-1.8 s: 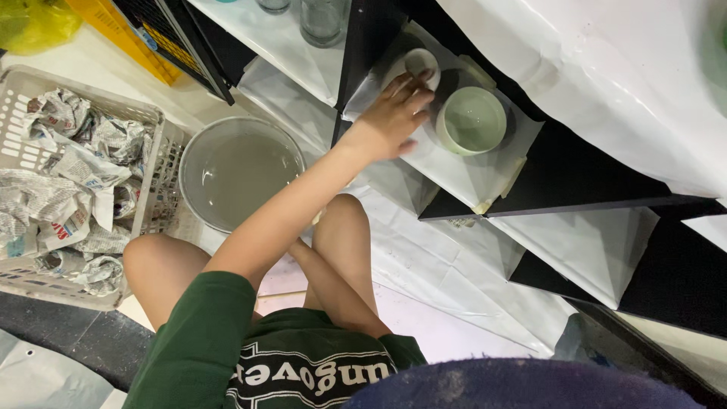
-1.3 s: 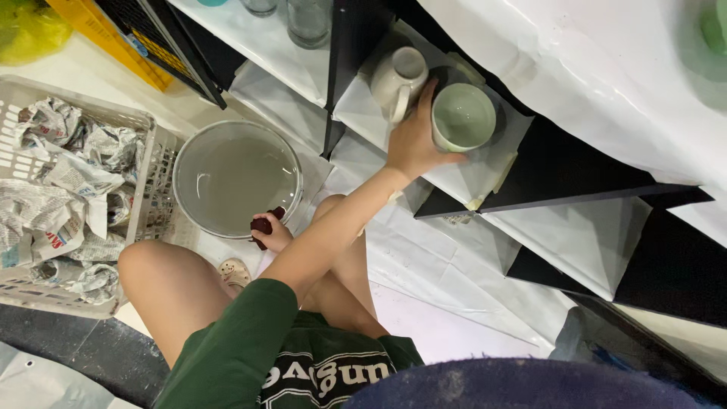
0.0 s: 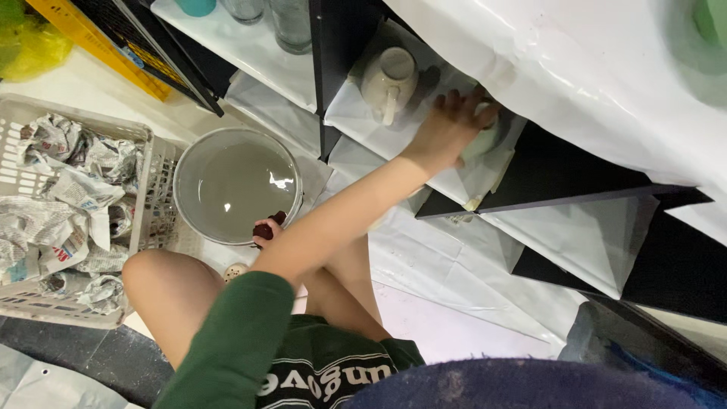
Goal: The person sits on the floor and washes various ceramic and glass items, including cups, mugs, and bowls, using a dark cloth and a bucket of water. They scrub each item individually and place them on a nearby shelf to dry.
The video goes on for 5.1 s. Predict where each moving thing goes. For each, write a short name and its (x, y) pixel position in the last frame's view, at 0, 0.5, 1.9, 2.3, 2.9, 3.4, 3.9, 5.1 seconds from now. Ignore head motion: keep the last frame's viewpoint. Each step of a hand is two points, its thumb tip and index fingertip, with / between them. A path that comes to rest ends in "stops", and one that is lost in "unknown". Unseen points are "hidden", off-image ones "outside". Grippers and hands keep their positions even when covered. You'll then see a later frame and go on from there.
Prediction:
tall clear glass: (292, 25) (292, 25) (244, 9) outside (340, 3) stops
tall clear glass: (244, 10) (244, 10) (244, 10) (244, 10) (244, 10) outside outside outside
left hand: (469, 143)/(490, 105) (303, 51)/(271, 12) (255, 54)/(275, 43) outside (228, 23)/outside (290, 4)/outside (296, 34)/outside outside
right hand: (249, 236)/(254, 218) (257, 240)/(266, 223) (258, 248)/(263, 231) (257, 249)/(261, 233) (259, 249)/(263, 234) (260, 250)/(268, 235) stops

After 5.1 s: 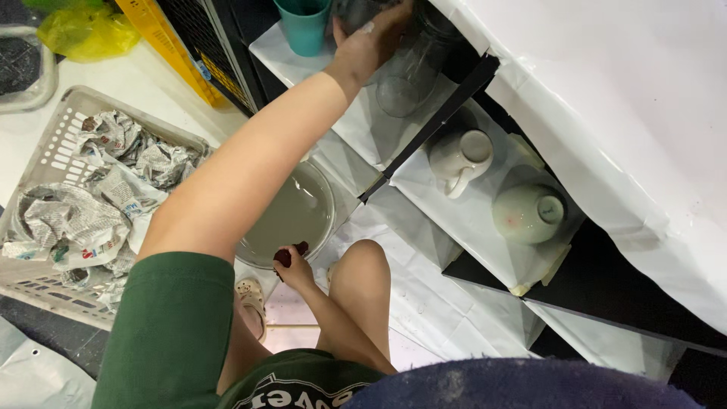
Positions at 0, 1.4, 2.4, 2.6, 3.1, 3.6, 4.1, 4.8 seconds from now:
tall clear glass: (359, 14) (263, 92) stops
ribbed clear glass: hidden (172, 272) (111, 315) (109, 313) (106, 318) (120, 313) (128, 300) (141, 311)
newspaper wrapping sheet: (114, 290) (157, 279) (83, 332) (83, 328) (83, 333) (93, 334) (96, 325) (116, 330)
dark maroon cloth: (289, 254) (262, 270) (273, 271) (269, 280) (245, 283) (210, 325) stops
left hand: (362, 5)/outside (195, 281)/(154, 264) (129, 320)/(82, 315) (122, 321)/(75, 322) (104, 334)/(67, 339) (91, 355)/(60, 346) (112, 328)/(55, 333) (87, 338)/(102, 308)
right hand: (273, 261)/(282, 246) (295, 239)/(298, 229) (308, 246)/(314, 232) (309, 274)/(310, 254) (281, 266)/(284, 243) (160, 264)/(163, 252) (165, 257)/(156, 262) (195, 311)/(193, 309)

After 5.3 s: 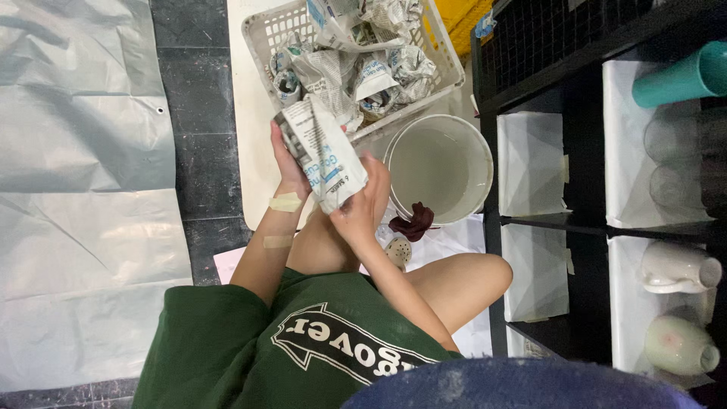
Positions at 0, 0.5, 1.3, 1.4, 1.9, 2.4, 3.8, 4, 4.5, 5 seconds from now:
ribbed clear glass: (320, 155) (343, 163) (366, 173) (362, 175) (379, 178) (385, 176) (328, 160) (338, 154) (338, 152) (363, 184)
newspaper wrapping sheet: (320, 155) (343, 163) (368, 169) (365, 171) (363, 163) (379, 168) (306, 117) (330, 131) (328, 117) (317, 87)
left hand: (267, 122)/(314, 107) (307, 119)/(313, 103) (342, 178)/(346, 169) (329, 173)/(333, 168) (256, 107)/(255, 97) (373, 186)/(366, 159) (308, 132)/(302, 109) (346, 156)/(331, 120) (334, 126)/(325, 104) (307, 88)/(290, 70)
right hand: (336, 200)/(354, 165) (348, 200)/(373, 171) (347, 194)/(378, 171) (345, 192)/(377, 169) (355, 205)/(368, 183) (367, 211)/(384, 179) (349, 213)/(353, 176) (336, 224)/(342, 187) (338, 220)/(345, 190) (356, 219)/(370, 199)

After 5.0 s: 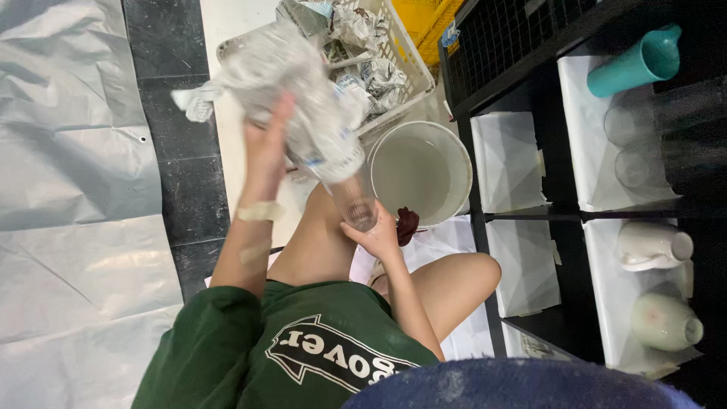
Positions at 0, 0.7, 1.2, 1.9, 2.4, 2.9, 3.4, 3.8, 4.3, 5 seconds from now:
ribbed clear glass: (348, 191) (416, 184) (437, 202) (385, 174) (368, 167) (405, 168) (395, 172) (393, 174) (427, 161) (414, 181)
dark maroon cloth: (406, 224) (406, 224) (406, 224) (406, 224) (404, 213) (422, 200) (433, 191) (431, 192) (447, 201) (471, 164)
left hand: (285, 101)/(267, 84) (313, 162)/(299, 147) (314, 134)/(294, 114) (394, 165)/(389, 150) (373, 148)/(358, 138) (414, 182)/(403, 148) (401, 187)/(382, 158) (403, 181)/(388, 155) (431, 180)/(420, 143) (412, 204)/(413, 163)
right hand: (343, 226)/(355, 205) (388, 218)/(402, 206) (403, 226)/(418, 216) (386, 214)/(394, 204) (394, 233)/(399, 221) (397, 222)/(409, 216) (399, 221)/(410, 214) (401, 222)/(411, 215) (429, 223)/(443, 220) (433, 194)/(455, 181)

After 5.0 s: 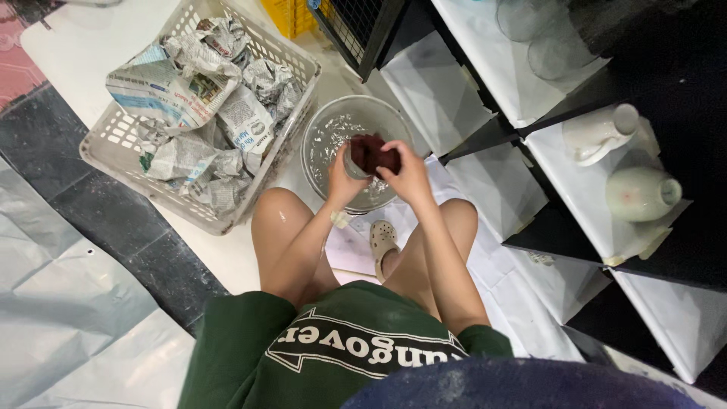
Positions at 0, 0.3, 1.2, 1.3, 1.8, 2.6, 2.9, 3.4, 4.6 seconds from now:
ribbed clear glass: (359, 159) (360, 163) (360, 152) (360, 149) (365, 164) (362, 160) (339, 154) (349, 151) (334, 142)
dark maroon cloth: (376, 155) (362, 157) (359, 145) (359, 140) (368, 156) (376, 163) (352, 159) (353, 158) (349, 164)
left hand: (371, 180)/(347, 144) (366, 177)/(349, 145) (359, 162)/(345, 137) (356, 159)/(344, 136) (379, 181)/(363, 147) (351, 146)/(347, 144) (330, 137)/(333, 136) (324, 134)/(350, 133) (297, 128)/(330, 123)
right hand: (379, 167)/(389, 144) (363, 175)/(366, 155) (348, 166)/(356, 151) (346, 164)/(353, 154) (370, 152)/(374, 155) (399, 155)/(382, 159) (377, 154)/(358, 155) (378, 152)/(355, 154) (374, 143)/(347, 145)

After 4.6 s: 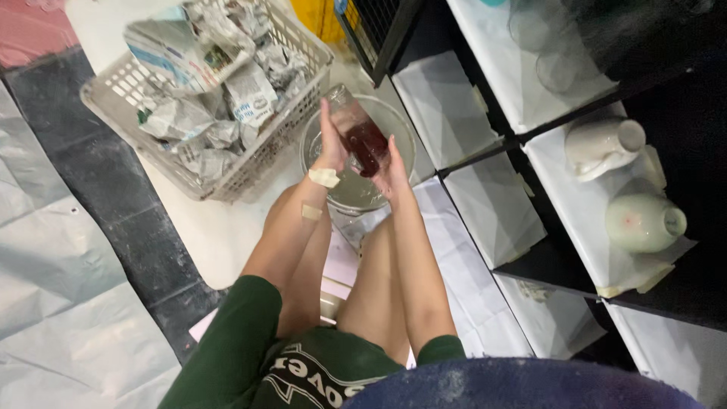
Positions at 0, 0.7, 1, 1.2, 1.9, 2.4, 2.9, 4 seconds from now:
ribbed clear glass: (356, 130) (360, 142) (362, 143) (359, 140) (357, 136) (357, 136) (358, 138) (362, 142)
left hand: (323, 106)/(356, 111) (330, 108)/(356, 118) (336, 108)/(361, 117) (365, 130)/(362, 123) (367, 125)/(357, 120) (363, 123)/(353, 116) (368, 131)/(359, 123) (351, 123)/(357, 125)
right hand: (394, 139)/(368, 137) (390, 149)/(367, 150) (392, 148)/(371, 148) (389, 145)/(368, 146) (396, 144)/(368, 144) (399, 144)/(373, 150) (391, 146)/(375, 154) (385, 151)/(381, 152)

